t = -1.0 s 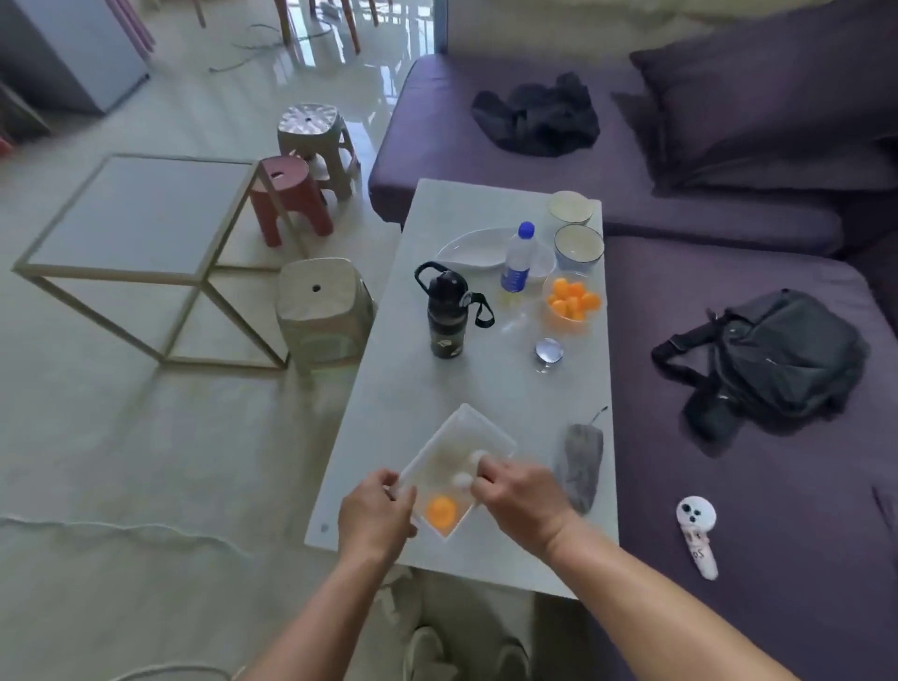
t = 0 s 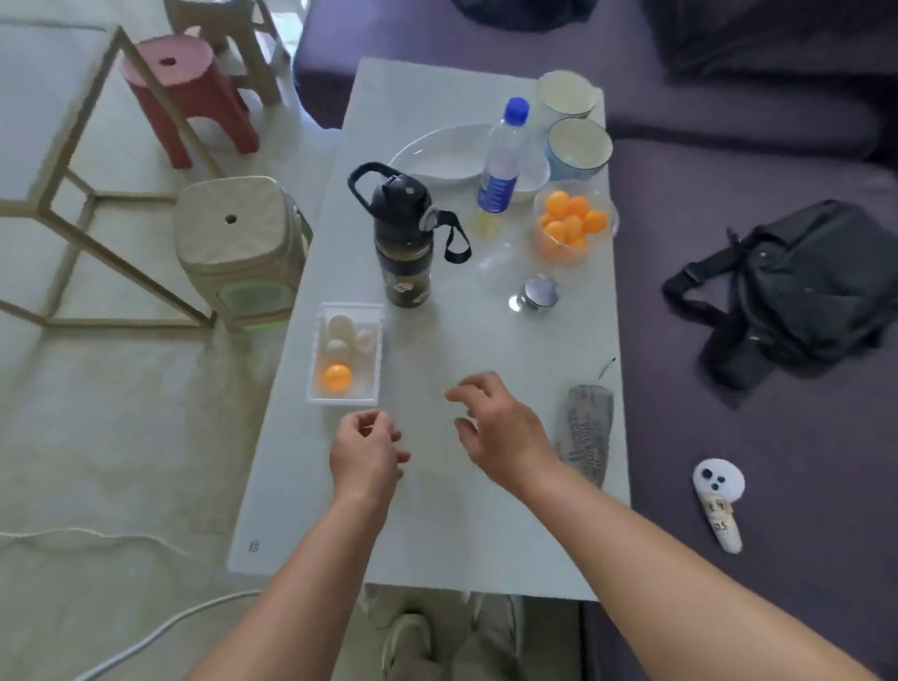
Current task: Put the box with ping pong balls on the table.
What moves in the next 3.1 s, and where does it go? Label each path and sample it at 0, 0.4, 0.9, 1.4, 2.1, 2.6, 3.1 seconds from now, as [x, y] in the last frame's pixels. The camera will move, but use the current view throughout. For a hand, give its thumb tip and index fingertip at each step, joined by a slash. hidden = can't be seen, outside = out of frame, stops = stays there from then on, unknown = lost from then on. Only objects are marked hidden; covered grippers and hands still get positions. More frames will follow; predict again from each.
white perforated plastic tray: hidden outside outside outside [793, 585] [457, 444] [449, 413]
left hand: [382, 418]/[388, 421] [708, 468]/[723, 469] outside outside [665, 626]/[626, 621] [416, 553]/[415, 570] [426, 512]/[431, 529]
right hand: [463, 424]/[452, 399] [807, 572]/[802, 545] outside outside outside [503, 330]/[492, 331] [480, 309]/[471, 306]

